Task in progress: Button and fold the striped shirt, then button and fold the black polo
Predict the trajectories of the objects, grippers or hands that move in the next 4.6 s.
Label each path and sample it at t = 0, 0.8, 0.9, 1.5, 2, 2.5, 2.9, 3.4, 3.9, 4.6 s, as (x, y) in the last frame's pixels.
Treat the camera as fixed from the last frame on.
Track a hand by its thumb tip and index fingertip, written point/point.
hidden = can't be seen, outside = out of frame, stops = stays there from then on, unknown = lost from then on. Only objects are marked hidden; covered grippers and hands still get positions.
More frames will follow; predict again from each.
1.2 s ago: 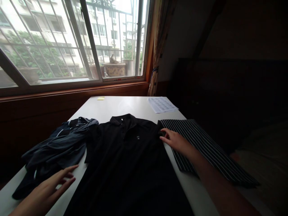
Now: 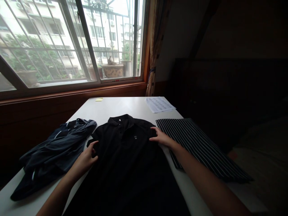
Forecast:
left hand: (98, 154)/(98, 142) (72, 140)/(72, 134) (76, 136)/(75, 130) (80, 135)/(76, 135) (72, 137)/(69, 134) (109, 135)/(110, 131) (110, 130)/(109, 125) (109, 131)/(110, 126) (109, 136)/(111, 130) (112, 137)/(112, 131)

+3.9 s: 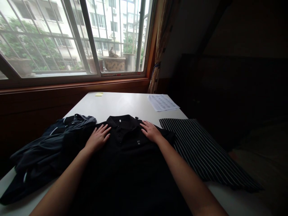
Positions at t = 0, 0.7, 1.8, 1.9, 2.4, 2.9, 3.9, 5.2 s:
black polo shirt: (125, 164) (124, 166) (124, 156) stops
left hand: (110, 135)/(111, 127) (113, 136)/(112, 130) (120, 146)/(124, 146) (121, 147)/(123, 146) (122, 146)/(124, 146) (122, 147)/(123, 146) (119, 146)/(121, 146) (124, 143)/(124, 146)
right hand: (142, 130)/(140, 124) (131, 130)/(131, 130) (127, 144)/(128, 144) (127, 145)/(128, 144) (127, 146)/(126, 143) (127, 146)/(126, 143) (128, 145)/(126, 143) (129, 141)/(126, 136)

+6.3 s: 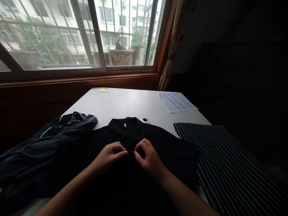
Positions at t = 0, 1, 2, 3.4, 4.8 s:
left hand: (128, 153)/(126, 156) (127, 162)/(124, 156) (125, 158)/(126, 160) stops
right hand: (137, 152)/(137, 153) (132, 158)/(129, 158) (133, 161)/(131, 156) (133, 161)/(131, 157) (133, 158)/(131, 154)

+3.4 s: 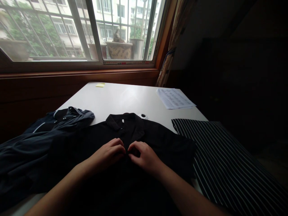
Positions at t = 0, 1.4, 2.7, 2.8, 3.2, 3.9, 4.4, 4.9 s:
right hand: (131, 156)/(129, 152) (131, 153)/(130, 149) stops

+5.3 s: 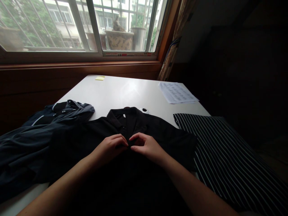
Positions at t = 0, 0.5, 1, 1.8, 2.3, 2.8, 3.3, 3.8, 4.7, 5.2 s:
left hand: (127, 147)/(128, 147) (126, 147)/(128, 146) (124, 147)/(125, 145) (125, 146)/(124, 143) (126, 146)/(128, 143) (127, 143)/(124, 136) (126, 143)/(123, 138) (128, 144)/(124, 145) (128, 144)/(124, 149) (127, 144)/(124, 148)
right hand: (132, 149)/(129, 142) (133, 149)/(126, 142) (131, 149)/(127, 139) (129, 150)/(127, 137) (131, 150)/(127, 138) (129, 148)/(130, 138) (129, 147)/(128, 142) (130, 148)/(129, 145) stops

